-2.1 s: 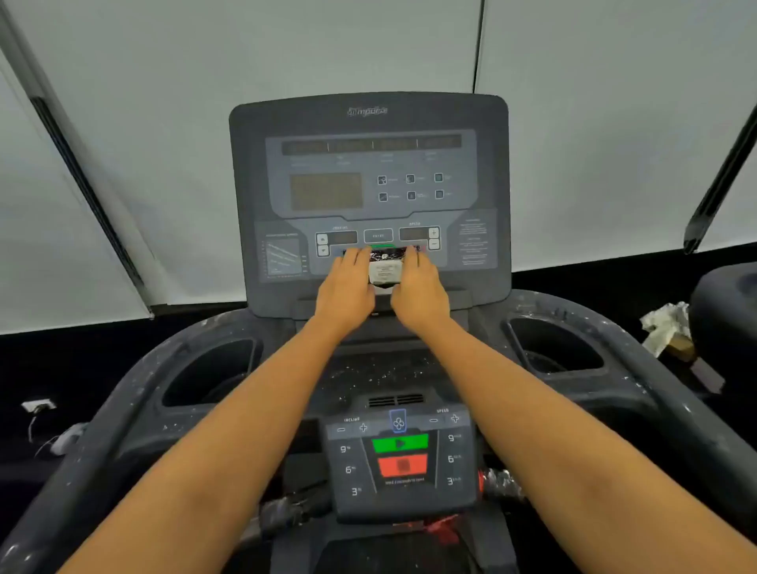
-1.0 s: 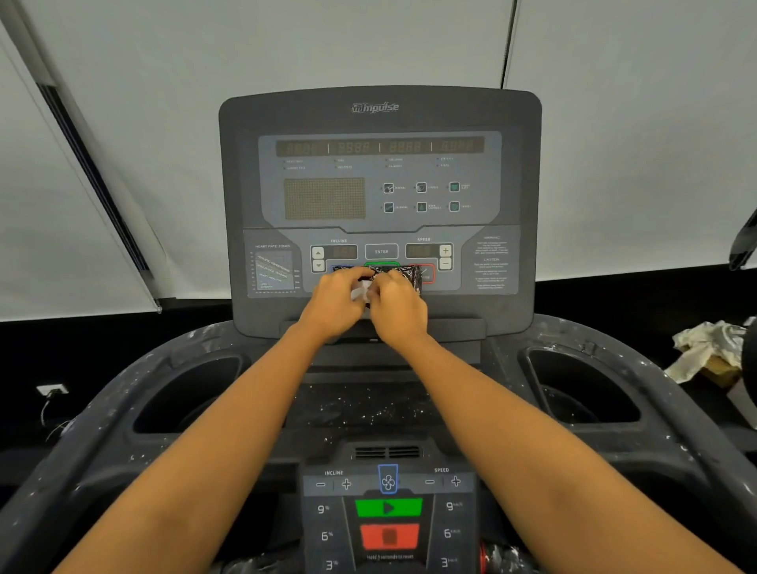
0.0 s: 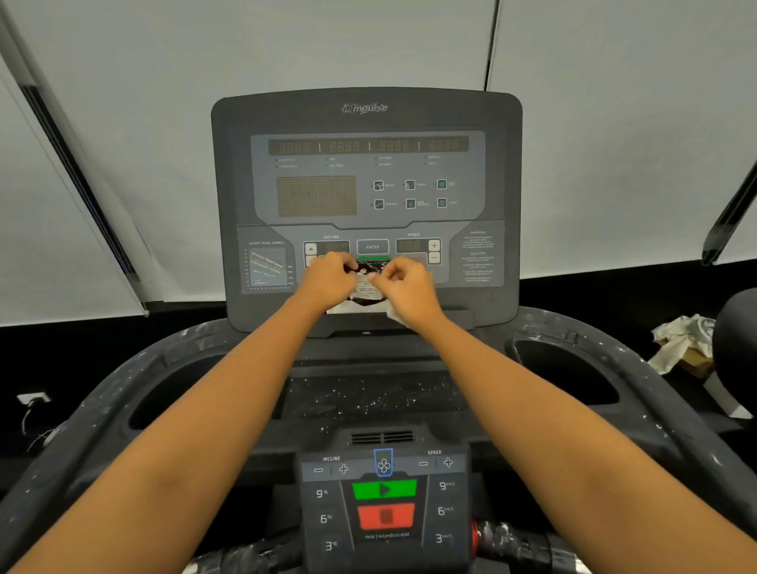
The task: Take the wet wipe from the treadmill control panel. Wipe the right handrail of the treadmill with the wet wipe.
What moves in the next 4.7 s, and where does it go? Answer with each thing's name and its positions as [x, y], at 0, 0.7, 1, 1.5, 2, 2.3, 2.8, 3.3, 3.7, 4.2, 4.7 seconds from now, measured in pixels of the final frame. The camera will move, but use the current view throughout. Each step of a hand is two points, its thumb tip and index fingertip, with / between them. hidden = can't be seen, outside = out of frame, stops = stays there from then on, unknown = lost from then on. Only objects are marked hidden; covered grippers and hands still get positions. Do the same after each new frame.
white wet wipe: [396, 312] [393, 307] [392, 304] [388, 267] [471, 355] [545, 410] outside outside hidden hidden hidden
left hand: [349, 274]/[355, 274] [361, 277]/[353, 281] [362, 270]/[365, 273] [377, 246]/[376, 251] [459, 303]/[466, 305] [535, 412]/[525, 401] outside outside unknown
right hand: [370, 274]/[384, 284] [391, 279]/[387, 278] [396, 269]/[384, 263] [424, 271]/[416, 247] [485, 327]/[487, 333] [593, 361]/[570, 382] outside unknown

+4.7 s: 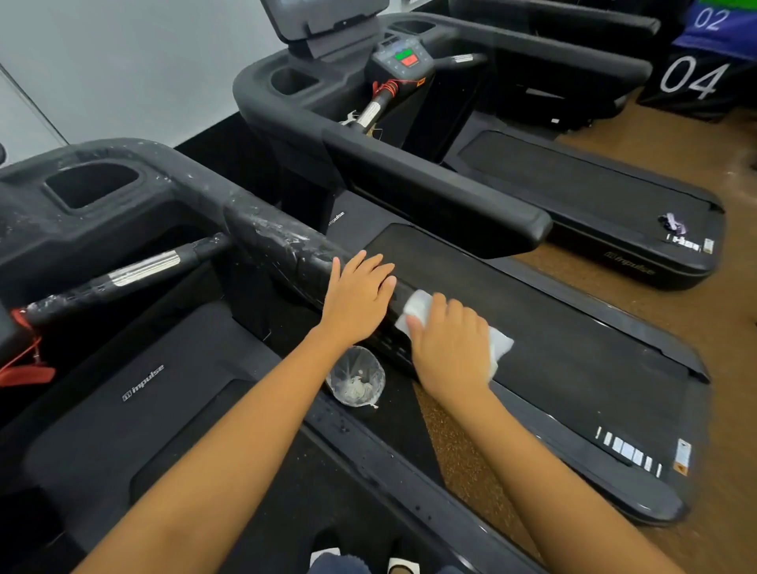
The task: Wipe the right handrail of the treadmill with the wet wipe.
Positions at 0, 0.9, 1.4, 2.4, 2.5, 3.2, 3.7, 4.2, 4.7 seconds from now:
white wet wipe: [454, 331] [420, 311] [392, 293] [392, 288] [412, 295] [477, 340] [475, 339] [436, 317] [403, 298]
left hand: [389, 274]/[390, 260] [362, 260]/[369, 253] [322, 237]/[323, 222] [317, 238]/[327, 229] [324, 239]/[334, 231] [379, 270]/[388, 257] [373, 254]/[382, 249] [347, 258]/[355, 244] [324, 246]/[332, 232]
right hand: [417, 318]/[438, 323] [387, 307]/[409, 279] [359, 285]/[387, 279] [343, 265]/[368, 278] [375, 287]/[393, 295] [438, 351]/[481, 332] [405, 332]/[450, 306] [405, 331]/[434, 302] [377, 310]/[412, 285]

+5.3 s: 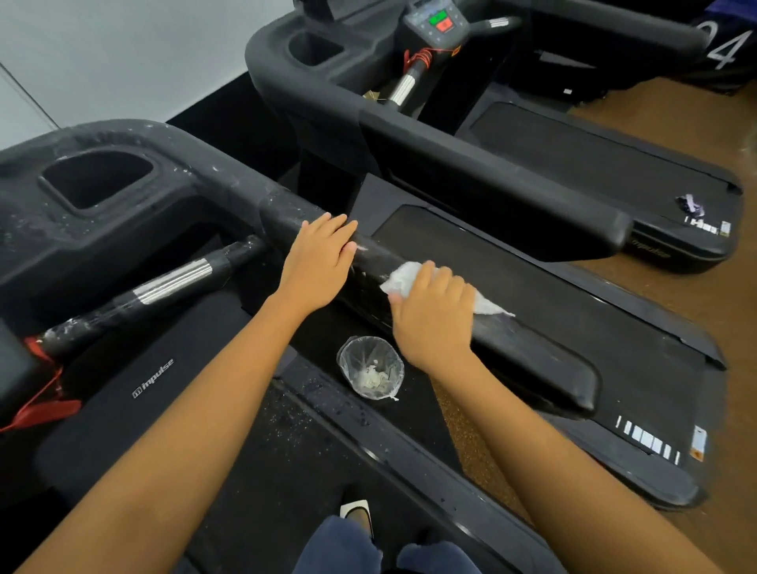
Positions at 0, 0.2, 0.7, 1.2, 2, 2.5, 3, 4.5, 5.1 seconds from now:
white wet wipe: [438, 290] [378, 253] [329, 227] [303, 213] [302, 208] [303, 207] [318, 221] [282, 239] [299, 249]
left hand: [349, 238]/[351, 216] [328, 234]/[331, 211] [286, 221]/[287, 197] [260, 207]/[252, 181] [251, 192]/[245, 179] [247, 192]/[242, 179] [262, 197]/[250, 181] [278, 232]/[296, 239] [306, 244]/[310, 243]
right hand: [399, 295]/[439, 276] [352, 255]/[379, 242] [305, 237]/[337, 218] [287, 227]/[311, 209] [288, 242]/[297, 195] [290, 244]/[295, 196] [305, 256]/[316, 207] [311, 201]/[305, 190] [319, 215]/[316, 208]

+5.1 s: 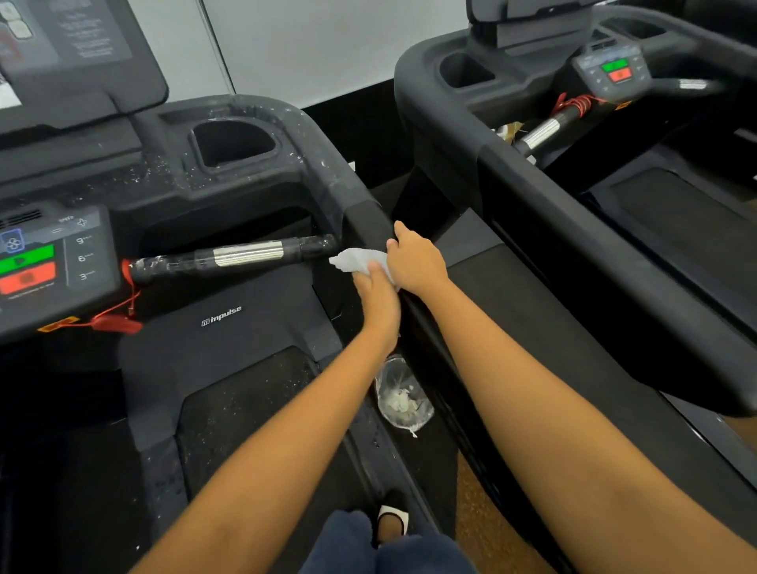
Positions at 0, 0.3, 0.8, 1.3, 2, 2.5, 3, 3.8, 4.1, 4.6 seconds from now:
white wet wipe: [364, 263] [379, 286] [408, 328] [440, 386] [433, 390] [478, 442] [501, 475] [536, 510] [503, 491] [522, 498]
right hand: [395, 238]/[396, 230] [408, 246]/[410, 229] [414, 268]/[419, 262] [448, 327]/[451, 287] [459, 342]/[465, 301] [468, 349]/[473, 312] [473, 357]/[479, 319] [475, 357]/[478, 320] [476, 359]/[480, 321] [487, 358]/[479, 322]

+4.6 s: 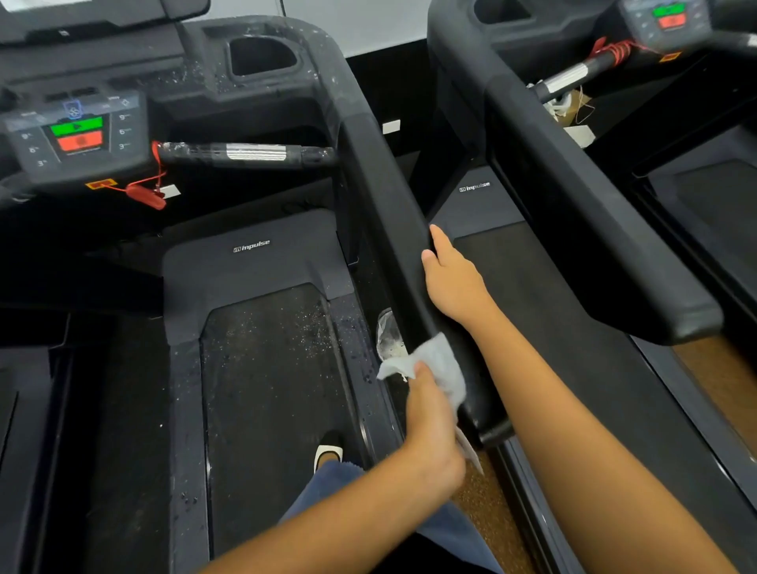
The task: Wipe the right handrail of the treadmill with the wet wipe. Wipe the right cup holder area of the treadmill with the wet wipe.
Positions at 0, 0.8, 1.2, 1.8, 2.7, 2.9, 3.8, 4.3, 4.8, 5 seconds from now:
white wet wipe: [432, 366] [399, 271] [391, 245] [373, 180] [348, 106] [354, 102] [346, 91] [336, 72] [325, 50] [330, 60]
left hand: [421, 363]/[450, 373] [387, 257]/[398, 268] [379, 229]/[372, 228] [374, 178]/[347, 162] [341, 66]/[347, 64] [305, 72]/[313, 67] [288, 64]/[287, 79] [289, 67]/[287, 83] [293, 62]/[278, 79] [267, 35]/[271, 58]
right hand: [428, 248]/[434, 222] [410, 204]/[406, 209] [406, 192]/[408, 194] [399, 172]/[404, 174] [330, 100]/[360, 89] [328, 97]/[367, 87] [328, 93]/[360, 70] [319, 68]/[351, 62] [307, 45]/[338, 44] [310, 53]/[343, 50]

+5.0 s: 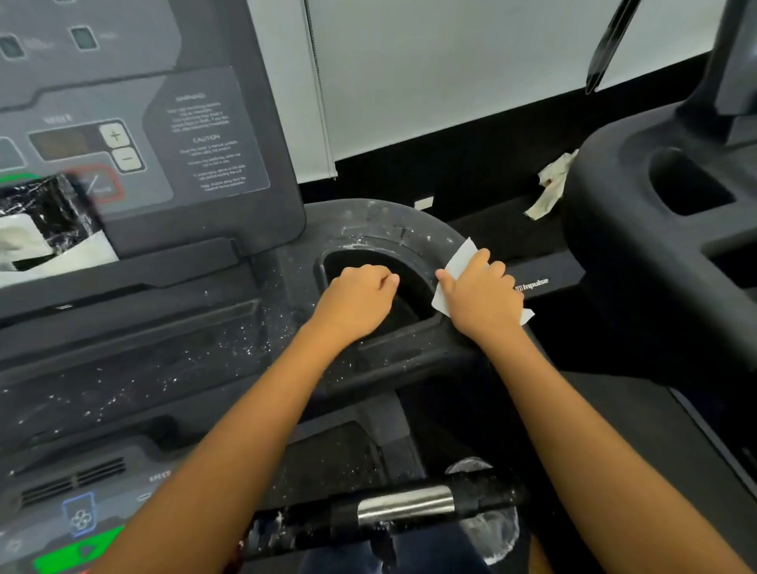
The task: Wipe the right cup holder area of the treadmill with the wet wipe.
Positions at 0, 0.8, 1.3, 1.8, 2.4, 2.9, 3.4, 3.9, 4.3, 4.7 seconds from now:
white wet wipe: [468, 279] [401, 223] [368, 224] [353, 237] [381, 236] [354, 235] [317, 270] [300, 245] [301, 255] [329, 351]
left hand: [393, 272]/[391, 294] [341, 264]/[318, 238] [335, 279]/[310, 245] [331, 284]/[311, 246] [332, 283]/[310, 247] [308, 271]/[290, 240] [287, 302]/[271, 263] [265, 320]/[260, 285] [256, 332]/[254, 294] [264, 303]/[268, 264]
right hand: [441, 273]/[486, 262] [376, 229]/[396, 203] [340, 231]/[351, 193] [339, 243]/[343, 263] [371, 247]/[373, 246] [337, 257]/[334, 228] [319, 286]/[305, 280] [261, 274]/[272, 252] [276, 286]/[292, 250] [351, 361]/[322, 339]

